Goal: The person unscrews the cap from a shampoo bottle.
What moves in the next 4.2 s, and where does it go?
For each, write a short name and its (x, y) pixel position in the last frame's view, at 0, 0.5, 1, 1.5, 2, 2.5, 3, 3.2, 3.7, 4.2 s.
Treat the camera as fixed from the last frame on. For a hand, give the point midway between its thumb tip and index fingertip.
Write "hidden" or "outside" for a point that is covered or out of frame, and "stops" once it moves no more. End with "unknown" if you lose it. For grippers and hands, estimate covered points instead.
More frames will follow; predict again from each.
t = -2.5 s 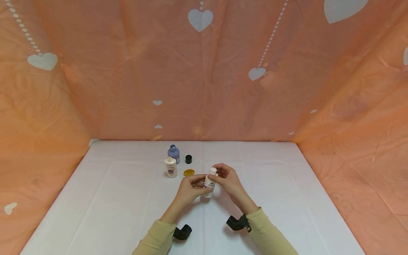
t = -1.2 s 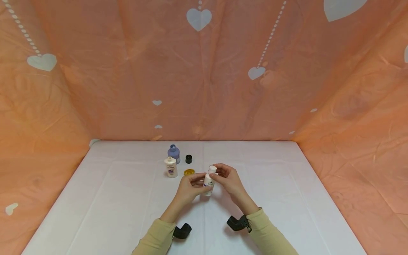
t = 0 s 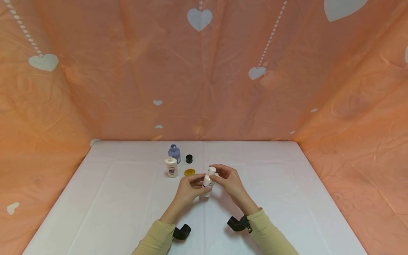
small white shampoo bottle: (207, 186) (208, 186) (208, 186) (207, 187) (207, 187) (204, 188) (196, 189) (193, 189) (183, 187) (175, 185)
white bottle cap: (212, 170) (213, 171) (213, 171) (213, 171) (213, 171) (212, 170) (211, 171) (210, 172) (204, 175) (198, 181)
left hand: (206, 182) (206, 183) (206, 183) (206, 184) (205, 184) (201, 185) (193, 187) (189, 187) (180, 186) (173, 183)
right hand: (207, 172) (207, 171) (208, 172) (208, 174) (208, 172) (208, 170) (207, 172) (206, 172) (200, 175) (195, 181)

